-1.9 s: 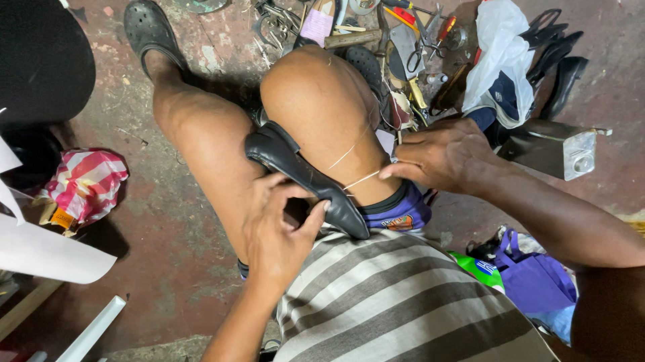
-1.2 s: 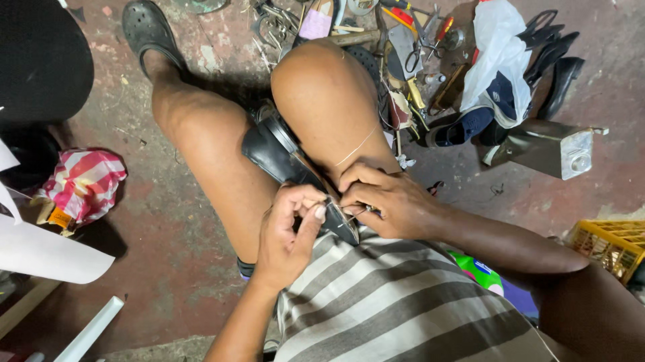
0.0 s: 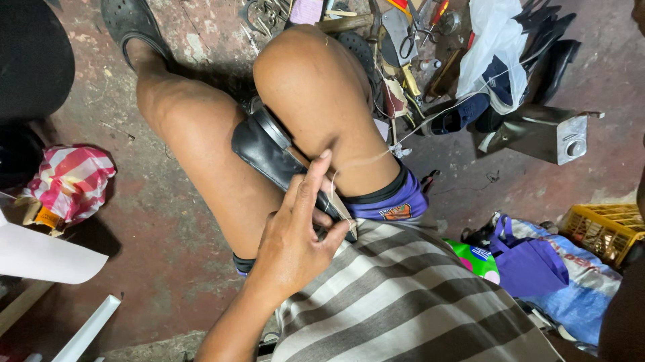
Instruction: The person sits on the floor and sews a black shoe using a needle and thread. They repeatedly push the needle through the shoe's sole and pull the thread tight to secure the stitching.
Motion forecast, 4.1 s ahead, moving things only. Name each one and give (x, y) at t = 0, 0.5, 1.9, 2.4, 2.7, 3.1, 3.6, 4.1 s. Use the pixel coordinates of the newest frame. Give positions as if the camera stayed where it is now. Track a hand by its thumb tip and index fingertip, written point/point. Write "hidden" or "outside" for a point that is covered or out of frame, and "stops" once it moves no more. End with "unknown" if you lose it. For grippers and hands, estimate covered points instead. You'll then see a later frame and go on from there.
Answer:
black leather shoe: (288, 169) (290, 167) (294, 171) (295, 175) (292, 173) (291, 177) (295, 173) (286, 182)
sewing awl with needle: hidden hidden (356, 195) (365, 188) (371, 183) (380, 176) (357, 145) (389, 142)
white thread: (383, 153) (344, 199) (341, 191) (343, 193) (344, 191) (338, 193) (343, 188) (355, 189)
left hand: (347, 227)/(322, 150) (333, 212)/(310, 157) (271, 199)/(271, 186) (310, 206)/(299, 203) (304, 209)/(289, 212) (311, 207)/(301, 205) (314, 205)/(302, 209) (303, 208)/(303, 209)
right hand: (570, 38)/(558, 20) (363, 192)/(343, 176) (333, 222)/(324, 177) (361, 224)/(345, 154) (354, 206)/(357, 191) (366, 154)/(361, 167) (341, 153)/(351, 167) (388, 147)/(370, 148)

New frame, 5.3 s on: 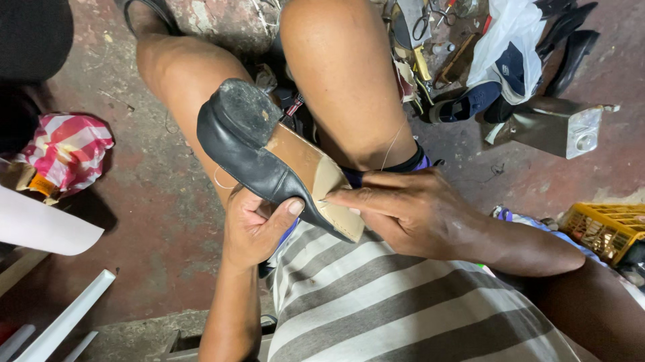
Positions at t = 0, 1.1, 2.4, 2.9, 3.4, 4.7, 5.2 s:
black leather shoe: (278, 161) (298, 158) (299, 158) (308, 157) (307, 150) (298, 155) (300, 154)
sewing awl with needle: (331, 201) (341, 179) (338, 181) (356, 174) (350, 171) (338, 178) (342, 173)
white thread: (388, 153) (227, 180) (223, 184) (304, 185) (301, 185) (335, 179) (340, 173)
left hand: (299, 202)/(300, 193) (317, 190)/(319, 175) (301, 188)/(300, 176) (268, 188)/(267, 171) (270, 168)/(279, 180) (306, 190)/(317, 183) (311, 185)/(309, 183)
right hand: (362, 205)/(335, 193) (368, 173)/(338, 174) (349, 177)/(346, 176) (363, 174)/(354, 171) (365, 173)/(355, 168) (369, 193)/(344, 176) (348, 178)/(353, 167)

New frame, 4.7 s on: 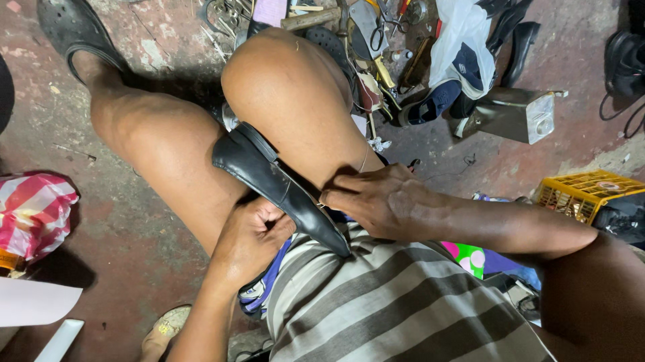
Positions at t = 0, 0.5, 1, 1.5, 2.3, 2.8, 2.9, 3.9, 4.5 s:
black leather shoe: (279, 187) (282, 186) (283, 184) (278, 183) (281, 185) (283, 186) (283, 185) (291, 194) (283, 187)
sewing awl with needle: (322, 205) (326, 199) (330, 193) (354, 182) (393, 182) hidden hidden (369, 196) (343, 196)
white thread: (321, 205) (324, 199) (328, 193) (343, 185) (341, 202) (345, 165) (349, 166) (343, 193) (331, 192)
left hand: (293, 220)/(303, 212) (298, 216)/(295, 213) (298, 208)/(299, 202) (343, 205)/(329, 186) (331, 208)/(340, 161) (345, 224)/(321, 143) (344, 225)/(322, 144) (273, 211)/(269, 194) (290, 212)/(283, 205)
right hand: (355, 214)/(328, 202) (333, 205)/(335, 193) (336, 198)/(360, 175) (361, 184)/(382, 174) (372, 207)/(381, 204) (407, 101)/(419, 98) (450, 67)/(464, 59) (360, 190)/(337, 170) (320, 234)/(307, 178)

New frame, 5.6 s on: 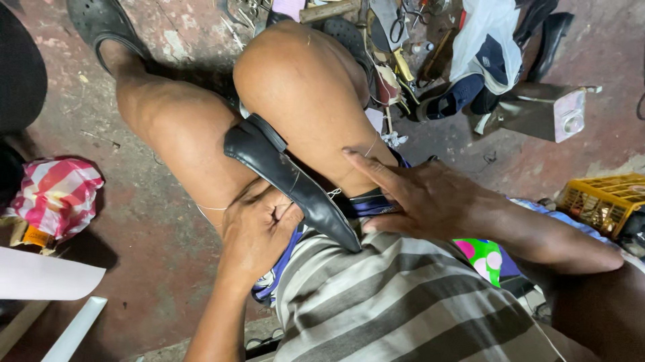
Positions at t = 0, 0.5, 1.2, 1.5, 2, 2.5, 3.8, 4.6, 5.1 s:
black leather shoe: (290, 181) (288, 182) (286, 181) (286, 179) (259, 195) (245, 200) (283, 182) (286, 177) (291, 187)
sewing awl with needle: hidden (385, 167) (347, 154) (355, 189) (424, 159) (296, 237) (324, 194) stops
white thread: (334, 192) (343, 190) (334, 196) (217, 213) (322, 218) (335, 170) (213, 204) (220, 208) (233, 209)
left hand: (300, 205)/(291, 201) (294, 216)/(288, 207) (305, 212)/(298, 206) (305, 207)/(291, 197) (259, 225)/(264, 208) (260, 234)/(260, 220) (297, 211)/(297, 191) (311, 212)/(310, 194) (309, 215)/(313, 200)
right hand: (364, 228)/(351, 149) (363, 179)/(364, 179) (324, 167)/(343, 178) (331, 166)/(334, 184) (395, 151)/(372, 137) (333, 236)/(294, 232) (352, 191)/(329, 191) (342, 188)/(333, 193) (343, 192)/(333, 197)

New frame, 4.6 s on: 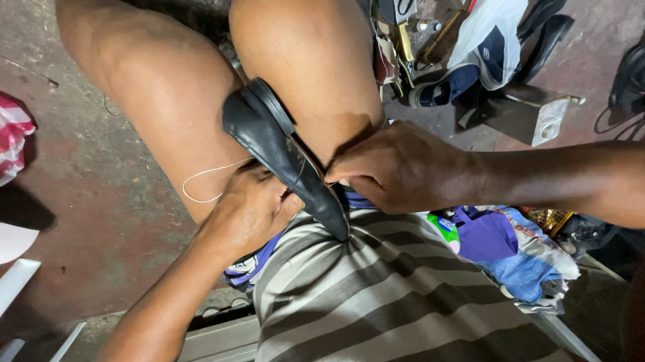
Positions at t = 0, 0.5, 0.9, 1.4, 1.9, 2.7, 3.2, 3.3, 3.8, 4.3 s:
black leather shoe: (286, 157) (296, 166) (293, 160) (294, 160) (297, 159) (286, 152) (284, 148) (285, 149) (285, 149) (275, 148)
sewing awl with needle: (330, 182) (327, 184) (340, 177) (358, 169) (374, 152) (322, 172) (322, 170) (322, 170) (322, 168) (350, 152)
white thread: (202, 183) (217, 186) (216, 182) (193, 203) (208, 204) hidden hidden hidden (320, 165) (330, 160)
left hand: (308, 197)/(308, 177) (304, 200)/(310, 184) (305, 197)/(307, 180) (278, 202)/(278, 198) (293, 196)/(285, 179) (287, 180)/(285, 178) (288, 179)/(290, 173) (291, 182)/(296, 171) (288, 184)/(282, 189) (294, 176)/(291, 166)
right hand: (348, 175)/(335, 179) (346, 180)/(333, 184) (337, 185)/(334, 184) (353, 179)/(339, 175) (357, 165)/(345, 158) (341, 178)/(326, 170) (353, 181)/(329, 164) (342, 181)/(329, 162) (326, 178)/(346, 159) (336, 171)/(363, 144)

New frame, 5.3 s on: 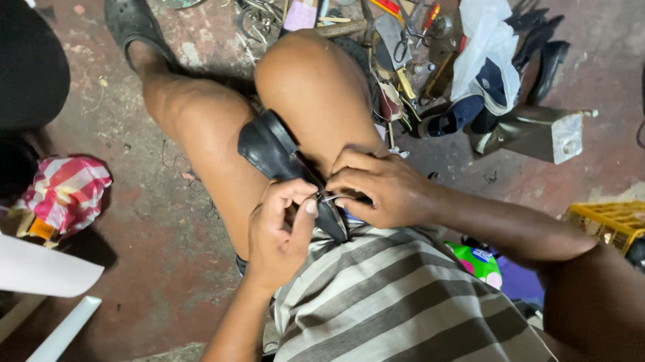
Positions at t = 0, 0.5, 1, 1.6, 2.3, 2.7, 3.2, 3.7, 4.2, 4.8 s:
black leather shoe: (290, 173) (279, 175) (281, 175) (278, 177) (286, 178) (281, 180) (278, 178) (279, 181) (280, 180) (280, 185)
sewing awl with needle: (341, 196) (381, 193) hidden hidden (351, 206) (342, 203) (336, 200) (352, 188) (369, 174) (327, 164)
white thread: (326, 198) (333, 209) (346, 160) (327, 190) (333, 194) (328, 198) (261, 217) (323, 199) (329, 196) (321, 203)
left hand: (309, 202)/(307, 190) (325, 218)/(321, 169) (338, 224)/(307, 153) (337, 218)/(300, 149) (299, 206)/(298, 197) (290, 211)/(276, 225) (224, 221)/(215, 217) (297, 210)/(286, 214) (286, 214)/(284, 209) (301, 216)/(298, 207)
right hand: (341, 204)/(332, 189) (364, 215)/(362, 215) (442, 86)/(433, 69) (370, 188)/(356, 165) (326, 227)/(317, 183) (316, 231)/(308, 188) (313, 227)/(308, 184) (346, 234)/(329, 159) (344, 184)/(346, 184) (314, 179)/(327, 187)

